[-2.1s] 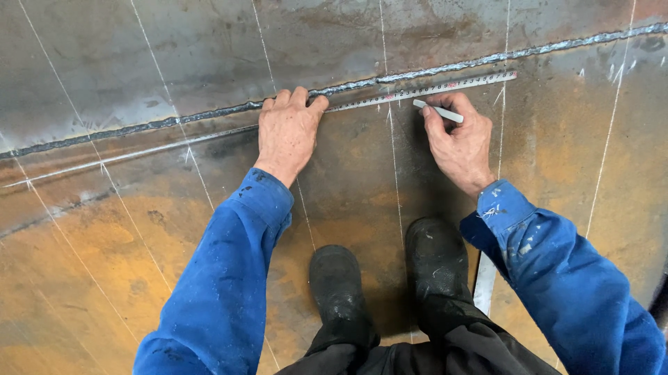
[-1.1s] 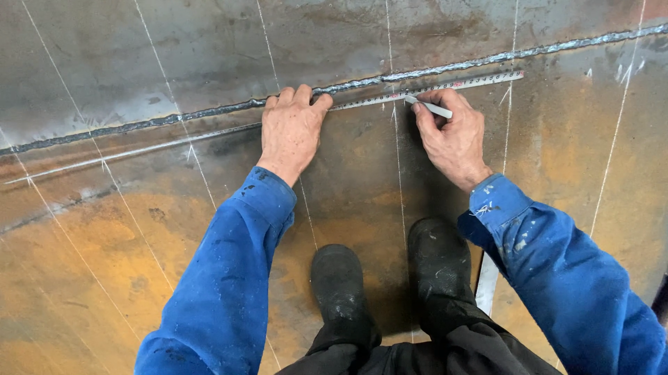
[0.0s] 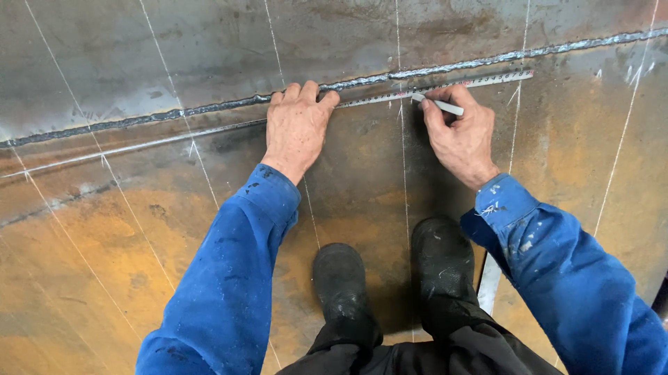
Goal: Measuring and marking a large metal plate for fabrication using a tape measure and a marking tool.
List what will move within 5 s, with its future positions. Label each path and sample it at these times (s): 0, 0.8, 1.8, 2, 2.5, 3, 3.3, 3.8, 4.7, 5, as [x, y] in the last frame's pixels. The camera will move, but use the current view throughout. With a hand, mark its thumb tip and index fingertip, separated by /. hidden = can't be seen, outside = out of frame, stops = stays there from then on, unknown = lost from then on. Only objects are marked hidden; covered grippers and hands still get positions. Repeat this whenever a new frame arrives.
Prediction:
white chalk marking stick: [438, 104] [469, 113] [465, 106] [463, 104] [461, 103] [462, 102] [461, 100] [471, 104] [442, 114] [440, 115]
right hand: [426, 102]/[433, 97] [458, 109]/[464, 105] [453, 102]/[459, 99] [451, 101]/[458, 97] [450, 100]/[456, 97] [450, 97]/[455, 95] [449, 97]/[454, 94] [461, 99]/[465, 98] [431, 113]/[435, 108] [429, 113]/[433, 107]

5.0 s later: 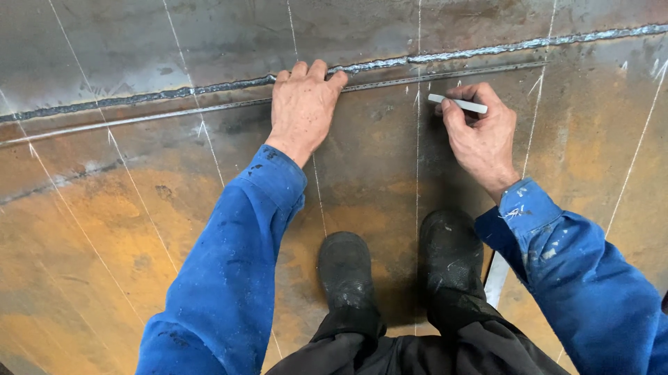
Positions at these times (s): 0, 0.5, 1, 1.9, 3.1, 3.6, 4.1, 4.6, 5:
flexible measuring tape strip: [266, 101] [265, 102] [264, 101] [265, 104] [268, 102] [269, 102] [268, 101] [195, 125] [123, 263]
white chalk marking stick: [458, 103] [454, 100] [445, 97] [399, 97] [396, 96] [396, 96] [401, 99] [368, 253] [356, 272]
left hand: [328, 91]/[337, 80] [330, 89]/[337, 82] [327, 91]/[336, 82] [328, 89]/[337, 76] [327, 91]/[337, 76] [329, 89]/[335, 79] [328, 88]/[335, 77] [266, 100]/[280, 87] [218, 206]/[213, 207]
right hand: [448, 101]/[451, 95] [443, 98]/[446, 93] [433, 93]/[437, 90] [387, 95]/[394, 91] [383, 94]/[391, 91] [384, 94]/[393, 91] [390, 95]/[400, 94] [360, 263]/[362, 258] [350, 283]/[355, 281]

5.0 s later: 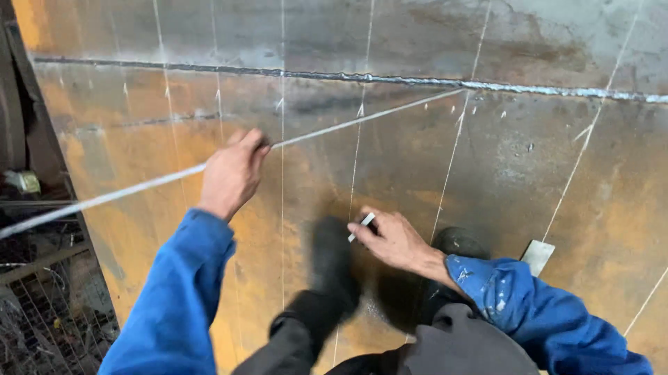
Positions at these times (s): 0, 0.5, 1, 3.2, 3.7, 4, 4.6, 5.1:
flexible measuring tape strip: [200, 169] [234, 149] [309, 87] hidden hidden hidden [406, 45] [354, 41]
white chalk marking stick: [361, 227] [423, 231] [432, 205] hidden hidden hidden [492, 205] [409, 212]
left hand: [267, 147]/[264, 148] [255, 140]/[254, 136] [300, 84]/[298, 77] unknown
right hand: [354, 232]/[360, 236] [411, 231]/[416, 233] [415, 203]/[422, 206] unknown

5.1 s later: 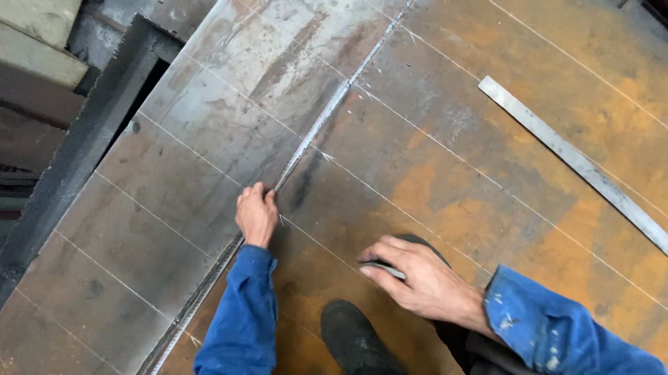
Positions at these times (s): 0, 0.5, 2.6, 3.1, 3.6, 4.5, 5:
flexible measuring tape strip: [269, 200] [269, 208] hidden hidden hidden [281, 179] hidden
white chalk marking stick: [384, 269] [363, 293] hidden hidden hidden [372, 193] hidden
right hand: [366, 276]/[366, 265] [348, 302]/[346, 290] unknown

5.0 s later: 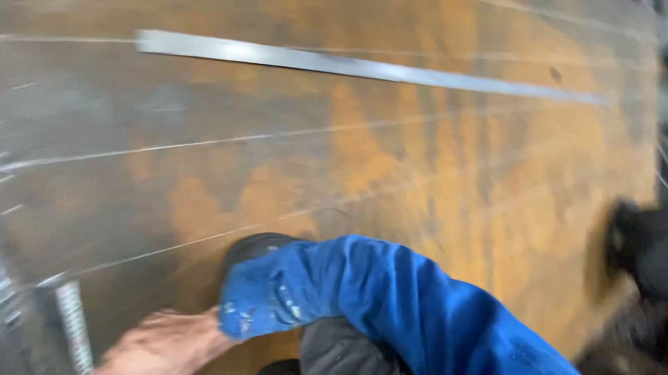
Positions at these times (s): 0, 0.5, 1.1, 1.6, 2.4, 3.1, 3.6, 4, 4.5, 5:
right hand: outside/[112, 373] outside outside outside outside outside outside outside stops

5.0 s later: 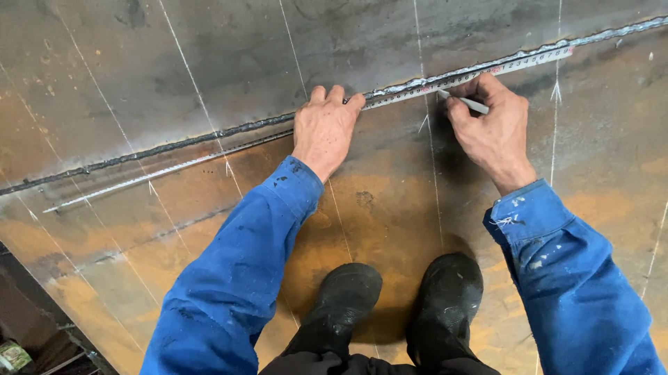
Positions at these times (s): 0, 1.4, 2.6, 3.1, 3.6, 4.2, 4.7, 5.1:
white chalk marking stick: [464, 102] [465, 100] [497, 99] [495, 98] [498, 96] [496, 94] [493, 93] [492, 90]
right hand: [454, 99]/[458, 93] [454, 97]/[460, 90] [485, 96]/[489, 96] [484, 95]/[490, 99] [485, 94]/[491, 96] [485, 90]/[492, 96] [483, 88]/[483, 85] [483, 85]/[483, 82]

